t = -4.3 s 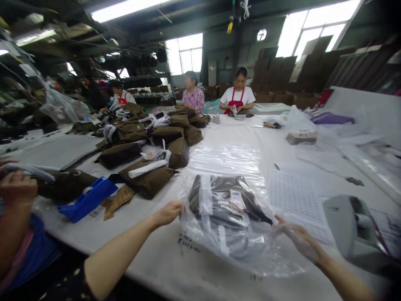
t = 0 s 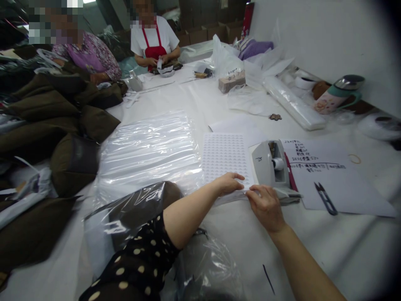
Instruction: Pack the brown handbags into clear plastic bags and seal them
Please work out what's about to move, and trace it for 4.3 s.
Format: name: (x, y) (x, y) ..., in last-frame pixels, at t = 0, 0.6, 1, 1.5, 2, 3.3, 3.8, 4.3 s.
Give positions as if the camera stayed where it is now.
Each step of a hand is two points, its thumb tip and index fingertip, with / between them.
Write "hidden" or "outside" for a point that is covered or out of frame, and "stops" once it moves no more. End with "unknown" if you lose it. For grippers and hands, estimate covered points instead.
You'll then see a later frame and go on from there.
brown handbag with wrapped handles: (135, 217) (135, 217) (120, 263) (143, 244) (149, 239) (95, 299) (148, 258) outside
clear plastic bag: (150, 234) (150, 234) (119, 294) (140, 262) (147, 255) outside (150, 239) (106, 285)
small white sticker: (246, 191) (247, 191) (136, 229) (56, 252) hidden hidden hidden hidden
left hand: (244, 188)/(244, 180) (239, 193)/(238, 176) outside outside/(93, 284) outside/(104, 277) outside outside unknown
right hand: (250, 193)/(245, 194) (249, 195)/(248, 193) (130, 240)/(140, 214) (63, 249)/(52, 248) (85, 231)/(80, 226) outside (137, 267)/(160, 266) outside/(168, 263)

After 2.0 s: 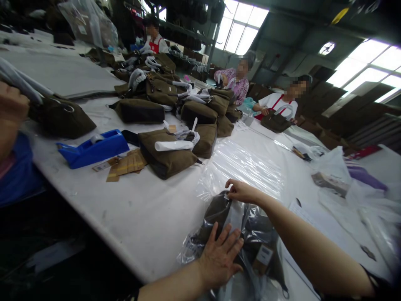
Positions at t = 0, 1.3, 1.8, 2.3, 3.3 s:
brown handbag with wrapped handles: (243, 238) (251, 254) (241, 253) (252, 267) (238, 219)
clear plastic bag: (237, 249) (244, 265) (253, 242) (268, 255) (234, 241)
left hand: (243, 273)/(244, 242) (144, 266)/(159, 248) (198, 236)/(203, 195) (246, 183)/(241, 183) (199, 251)/(196, 251)
right hand: (230, 196)/(226, 190) (207, 231)/(216, 233) (399, 294)/(355, 294) outside outside

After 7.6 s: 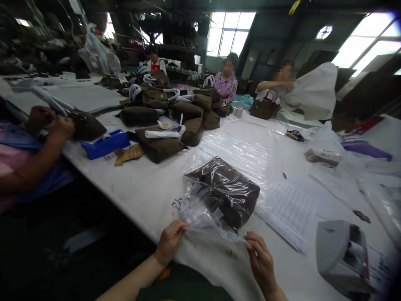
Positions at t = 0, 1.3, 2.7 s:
brown handbag with wrapped handles: (222, 192) (223, 201) (218, 192)
left hand: (185, 226)/(189, 226) (211, 225)/(216, 212) (206, 216)/(213, 204)
right hand: (248, 245)/(244, 243) (212, 212)/(210, 210) (350, 286)/outside

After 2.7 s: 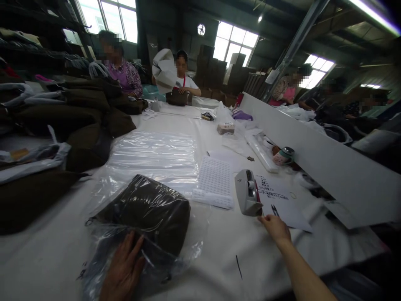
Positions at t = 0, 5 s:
brown handbag with wrapped handles: (31, 194) (112, 272)
right hand: (257, 218)/(265, 226) (172, 264)/(171, 258)

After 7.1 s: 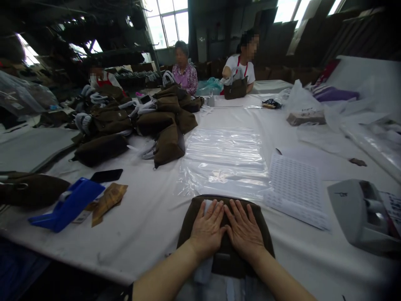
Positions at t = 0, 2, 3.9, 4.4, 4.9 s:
clear plastic bag: hidden (213, 178) (226, 198) (227, 183) (223, 189)
left hand: (227, 228)/(227, 207) (209, 175)/(205, 176) unknown
right hand: (230, 224)/(224, 206) (239, 176)/(238, 179) (281, 217)/(282, 197) (267, 210)/(264, 204) unknown

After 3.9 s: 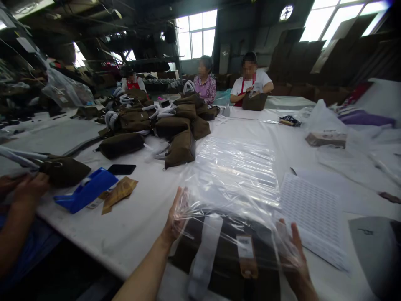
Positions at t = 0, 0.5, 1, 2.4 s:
brown handbag with wrapped handles: (227, 258) (227, 258) (227, 258) (234, 250)
clear plastic bag: (231, 209) (233, 193) (229, 198) (239, 188)
right hand: (288, 239)/(291, 218) (273, 229)/(270, 222) unknown

